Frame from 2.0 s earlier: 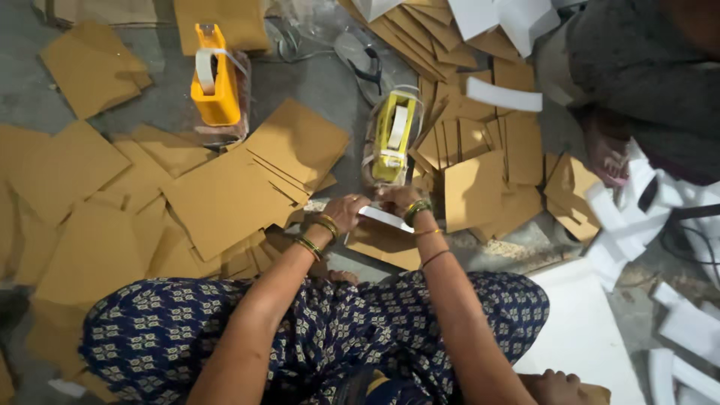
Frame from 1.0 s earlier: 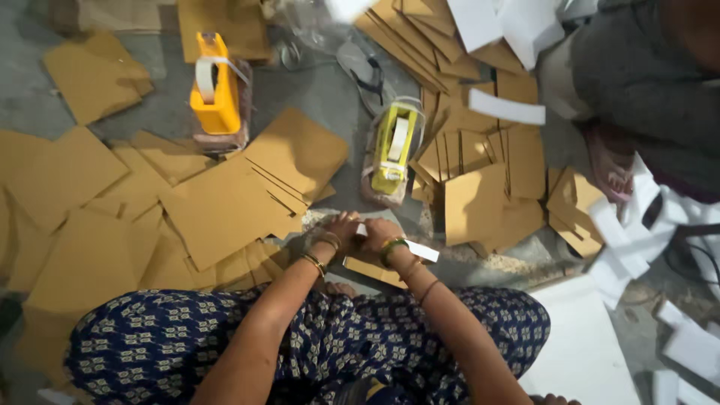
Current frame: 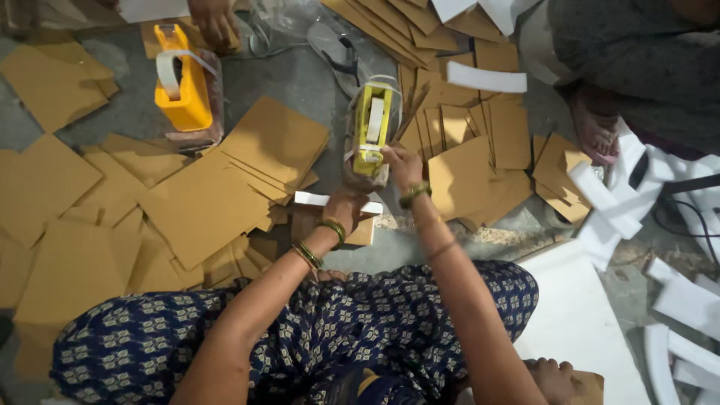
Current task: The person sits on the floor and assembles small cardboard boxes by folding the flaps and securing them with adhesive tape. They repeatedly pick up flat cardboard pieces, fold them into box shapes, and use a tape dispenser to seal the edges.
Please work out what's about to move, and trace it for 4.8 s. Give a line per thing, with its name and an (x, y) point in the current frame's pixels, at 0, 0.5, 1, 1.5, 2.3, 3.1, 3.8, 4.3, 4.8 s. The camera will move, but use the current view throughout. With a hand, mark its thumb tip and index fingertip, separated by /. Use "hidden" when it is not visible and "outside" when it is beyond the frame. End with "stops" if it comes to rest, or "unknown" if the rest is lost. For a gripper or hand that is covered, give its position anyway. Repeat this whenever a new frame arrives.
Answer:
white foam corner piece lined with cardboard: (335, 218) (341, 214) (342, 214) (343, 217) (339, 222) (380, 223) (388, 225) (390, 223) (385, 228)
left hand: (370, 214)/(366, 201) (362, 208)/(366, 194) (372, 211)/(367, 193) (364, 210)/(366, 196) (319, 212)/(324, 196) (353, 200)/(351, 192) (359, 205)/(368, 192) (359, 208)/(365, 192) (358, 199)/(355, 195)
right hand: (386, 150)/(386, 154) (382, 219)/(379, 226) (382, 217)/(385, 214) (369, 196)/(373, 190) (364, 220)/(370, 210) (398, 183)/(409, 176) (363, 232)/(362, 226) (361, 216)/(369, 216) (379, 171)/(377, 173)

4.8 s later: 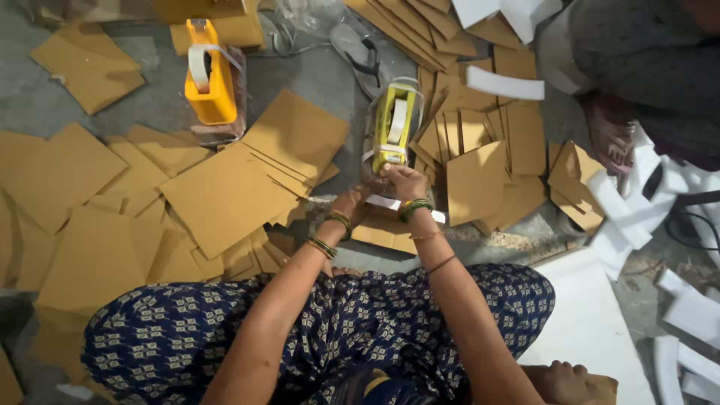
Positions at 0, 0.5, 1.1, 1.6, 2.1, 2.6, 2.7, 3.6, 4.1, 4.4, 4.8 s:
white foam corner piece lined with cardboard: (391, 225) (392, 231) (393, 233) (425, 210) hidden hidden hidden hidden hidden hidden hidden
brown cardboard sheet: (475, 182) (475, 182) (475, 182) (475, 182) (475, 182) (471, 183) (476, 181) (477, 99) (516, 18) (537, 161) (531, 212)
left hand: (365, 196)/(362, 192) (365, 216)/(371, 195) (374, 233)/(371, 210) (322, 235)/(334, 198) (322, 232)/(327, 199) (377, 42)/(361, 36) outside (347, 154)/(370, 150) (323, 160)/(323, 157) (296, 196)/(287, 176) (295, 190)/(291, 173)
right hand: (388, 168)/(386, 170) (376, 205)/(386, 201) (419, 238)/(421, 219) (459, 154)/(465, 134) (526, 22)/(554, 1) (460, 195)/(480, 189) (460, 194)/(479, 187) (505, 149)/(507, 138) (505, 69)/(542, 37) (493, 154)/(519, 121) (454, 134)/(477, 115)

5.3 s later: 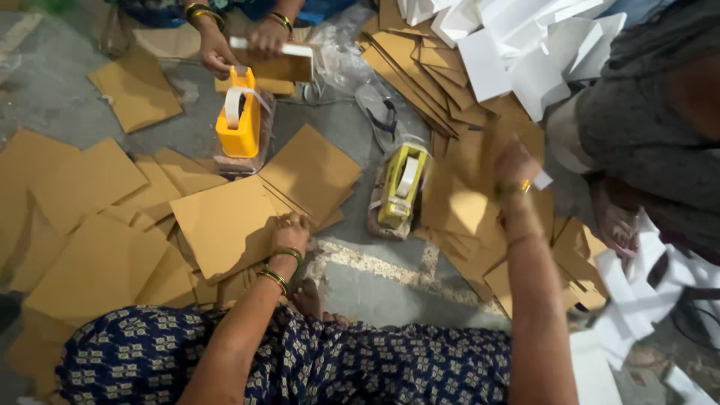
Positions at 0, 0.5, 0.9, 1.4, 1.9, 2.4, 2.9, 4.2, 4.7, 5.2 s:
brown cardboard sheet: (495, 152) (430, 182) (388, 260) (398, 258) (396, 264) (357, 318) (342, 307) (281, 162) (239, 268) (236, 268)
brown cardboard sheet: hidden hidden hidden (473, 224) (467, 227) (468, 268) (449, 245) (379, 333) (515, 246) (450, 251)
white foam corner piece: hidden hidden hidden hidden hidden hidden hidden hidden (341, 161) (361, 166)
left hand: (301, 232)/(299, 214) (318, 197)/(335, 206) (340, 242)/(350, 234) (346, 251)/(349, 244) (347, 250)/(348, 245) (349, 257)/(355, 253) (332, 244)/(335, 244) (273, 176)/(275, 186) (234, 219)/(224, 199) (365, 185)/(355, 178)
right hand: (508, 144)/(514, 135) (489, 161)/(498, 163) (413, 230)/(436, 199) (457, 235)/(475, 229) (454, 239)/(459, 236) (524, 238)/(527, 237) (505, 213)/(509, 212) (411, 364)/(396, 344) (558, 261)/(561, 250) (499, 264)/(485, 254)

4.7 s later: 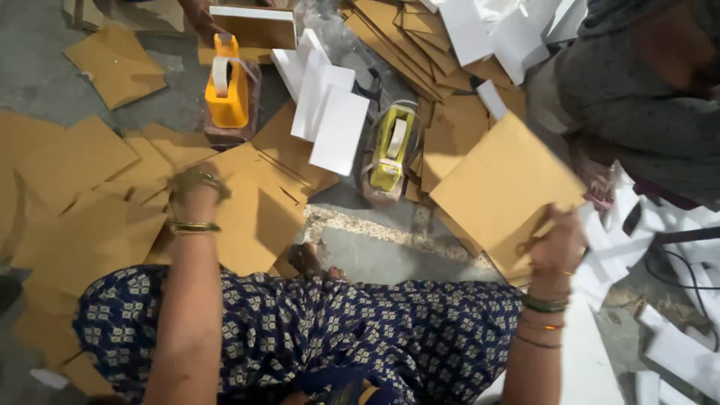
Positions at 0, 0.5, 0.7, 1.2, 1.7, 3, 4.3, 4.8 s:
brown cardboard sheet: (248, 219) (214, 187) stops
brown cardboard sheet: (506, 194) (444, 205) (469, 201) (440, 184) (379, 197) (390, 210) (458, 164) (458, 164)
white foam corner piece: (335, 126) (354, 130) (355, 160) (342, 239) (340, 265) (383, 247) (364, 233) (365, 232)
left hand: (233, 188)/(222, 169) (359, 150)/(349, 145) (310, 167)/(319, 153) (321, 224)/(340, 216) (352, 202)/(356, 183) (373, 226)/(374, 226) (363, 206)/(355, 195) (361, 228)/(356, 213)
right hand: (546, 204)/(549, 194) (491, 214)/(478, 207) (501, 218)/(496, 209) (456, 248)/(445, 205) (403, 230)/(444, 198) (392, 213)/(390, 210) (382, 228)/(391, 214) (390, 221)/(392, 205)

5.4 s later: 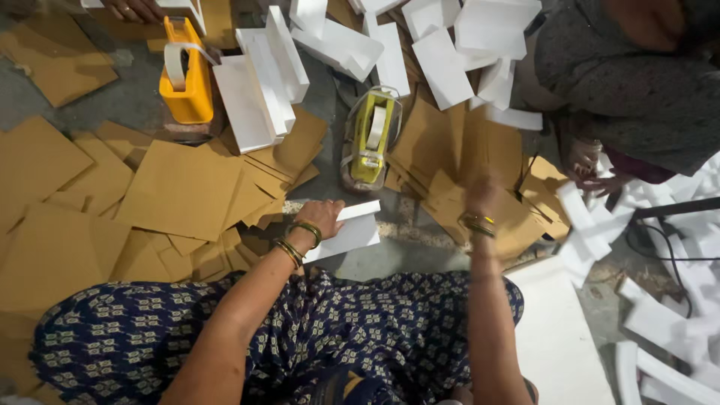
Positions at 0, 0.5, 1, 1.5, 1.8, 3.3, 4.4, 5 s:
brown cardboard sheet: (478, 152) (479, 152) (337, 230) (344, 232) (343, 250) (451, 219) stops
white foam corner piece: (347, 228) (345, 229) (349, 222) (352, 215) (353, 212) (343, 230) (348, 242) (347, 235)
brown cardboard sheet: (292, 139) (292, 139) (292, 139) (292, 139) (292, 139) (292, 139) (284, 146) (304, 154)
right hand: (472, 177)/(475, 169) (480, 204)/(477, 201) (361, 259)/(350, 232) (351, 260)/(337, 242) (343, 265)/(335, 236) (441, 242)/(456, 230) (277, 189)/(280, 165) (355, 172)/(349, 163)

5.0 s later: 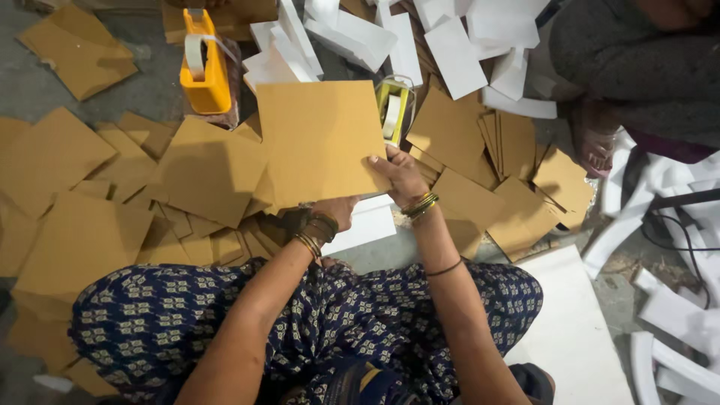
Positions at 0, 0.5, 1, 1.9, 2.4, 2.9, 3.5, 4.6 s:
white foam corner piece: (362, 223) (359, 228) (359, 226) (358, 227) (357, 226) (360, 224) (320, 196) (357, 191)
brown cardboard sheet: (323, 141) (365, 149) (399, 211) (313, 176) (313, 176) (313, 176) (255, 126) (266, 155)
brown cardboard sheet: hidden hidden hidden (562, 184) (564, 182) (517, 124) (501, 146) (349, 222)
left hand: (347, 213)/(360, 194) (347, 211)/(350, 195) (350, 215)/(359, 198) (345, 222)/(350, 202) (344, 221)/(349, 200) (346, 219)/(353, 198) (307, 196)/(306, 175) (341, 195)/(340, 189)
right hand: (372, 159)/(366, 150) (393, 178)/(390, 174) (397, 236)/(403, 210) (516, 175)/(539, 172) (518, 177)/(543, 179) (540, 166)/(569, 160) (538, 177)/(527, 170) (338, 251)/(344, 218)

